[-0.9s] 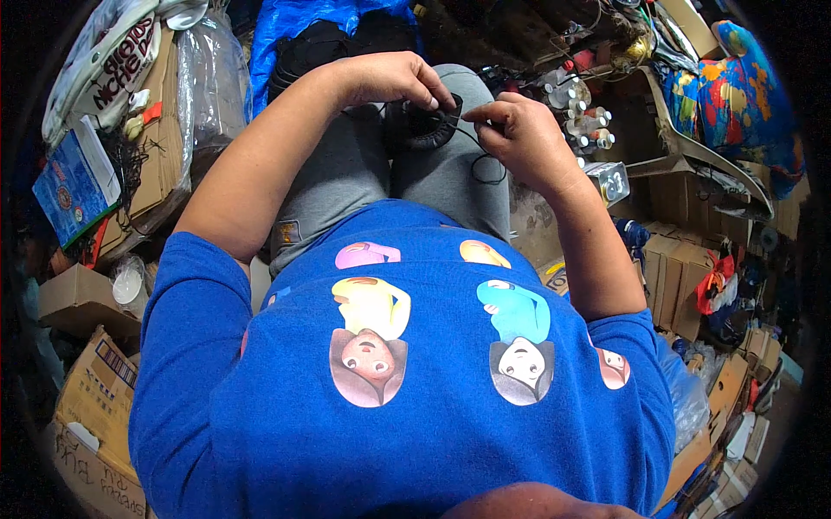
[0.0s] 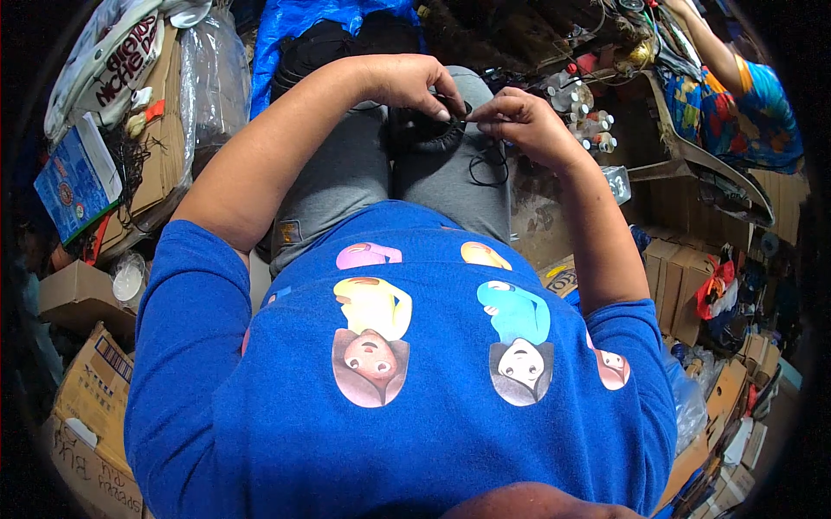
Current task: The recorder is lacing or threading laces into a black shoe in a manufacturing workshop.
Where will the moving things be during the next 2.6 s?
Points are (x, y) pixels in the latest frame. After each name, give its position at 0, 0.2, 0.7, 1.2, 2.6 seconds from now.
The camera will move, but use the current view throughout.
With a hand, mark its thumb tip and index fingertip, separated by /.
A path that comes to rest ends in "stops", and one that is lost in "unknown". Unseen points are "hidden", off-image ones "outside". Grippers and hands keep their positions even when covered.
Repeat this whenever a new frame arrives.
black shoelace: (478, 143) (478, 142) (476, 142) (454, 125) (456, 125)
left hand: (443, 118)/(461, 112) (442, 118)/(462, 113) (397, 97)/(433, 81) (407, 122)/(426, 112) (401, 120)/(414, 107)

